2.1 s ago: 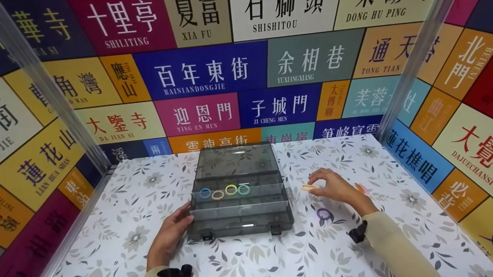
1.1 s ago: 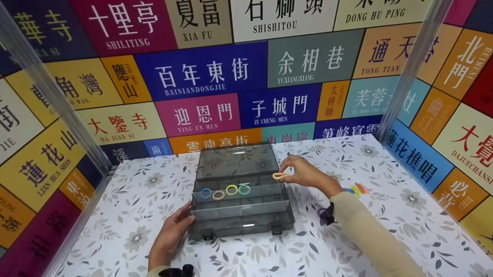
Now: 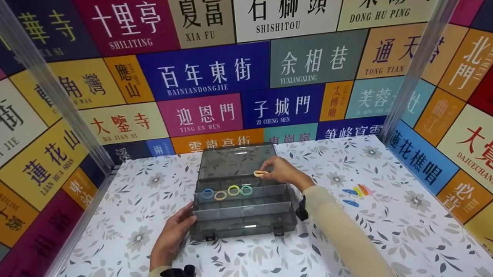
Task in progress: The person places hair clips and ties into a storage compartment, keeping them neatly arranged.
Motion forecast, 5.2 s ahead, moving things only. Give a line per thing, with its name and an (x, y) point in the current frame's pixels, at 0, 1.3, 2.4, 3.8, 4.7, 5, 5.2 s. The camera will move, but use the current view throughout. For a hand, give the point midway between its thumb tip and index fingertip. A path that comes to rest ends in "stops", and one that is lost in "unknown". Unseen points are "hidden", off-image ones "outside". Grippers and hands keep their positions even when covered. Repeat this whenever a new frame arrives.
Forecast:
light orange hair tie: (261, 173) (258, 182) (260, 189) stops
right hand: (266, 172) (264, 180) (264, 175) (312, 189) (330, 210) stops

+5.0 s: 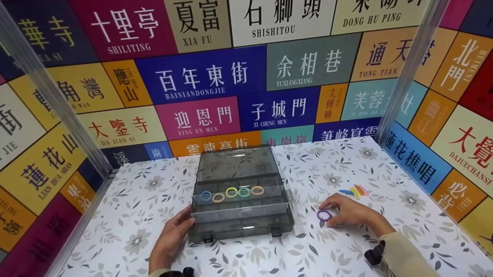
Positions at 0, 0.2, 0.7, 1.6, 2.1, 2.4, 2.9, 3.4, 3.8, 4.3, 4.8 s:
purple hair tie: (324, 215) (324, 216) (322, 215) (311, 203) (301, 189) (291, 183) (280, 177) (271, 171) (268, 173) (268, 175) (268, 179)
right hand: (327, 213) (327, 214) (326, 214) (315, 203) (305, 189) (295, 182) (284, 176) (275, 170) (272, 173) (272, 176) (273, 179)

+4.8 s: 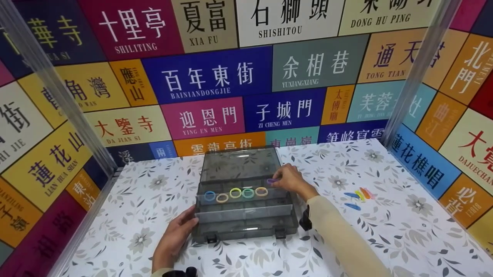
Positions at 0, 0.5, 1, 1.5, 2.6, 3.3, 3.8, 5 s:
purple hair tie: (273, 181) (274, 182) (277, 193) stops
right hand: (278, 180) (279, 181) (281, 175) (296, 173) (348, 180) (355, 195) (357, 201) (356, 203)

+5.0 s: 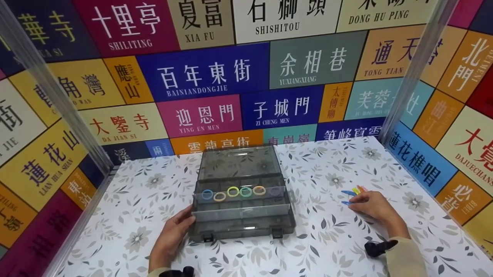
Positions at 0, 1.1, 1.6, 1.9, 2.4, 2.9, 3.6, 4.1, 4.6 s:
blue hair clip: (347, 203) (345, 203) (336, 192) (327, 190) (303, 189) (270, 181) (230, 187) (215, 198) (206, 199)
right hand: (354, 201) (352, 201) (341, 191) (333, 188) (310, 187) (276, 179) (239, 184) (222, 196) (215, 197)

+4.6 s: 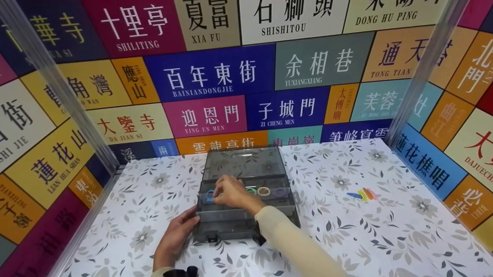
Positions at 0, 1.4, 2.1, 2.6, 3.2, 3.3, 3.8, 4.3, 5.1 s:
blue hair clip: (211, 199) (207, 209) (214, 211) stops
right hand: (219, 197) (213, 204) (216, 194) (246, 193) (294, 175) (299, 173) (329, 169) (362, 172) (379, 188)

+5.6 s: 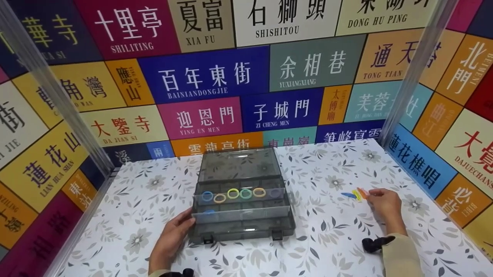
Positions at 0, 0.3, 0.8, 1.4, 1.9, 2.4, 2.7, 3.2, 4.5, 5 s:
pink hair clip: (367, 192) (366, 192) (365, 191) (364, 190) (364, 191) (364, 191) (363, 188) (357, 176) (280, 172) (248, 187)
right hand: (373, 192) (373, 191) (373, 192) (372, 192) (373, 192) (372, 192) (373, 188) (361, 173) (289, 171) (258, 186)

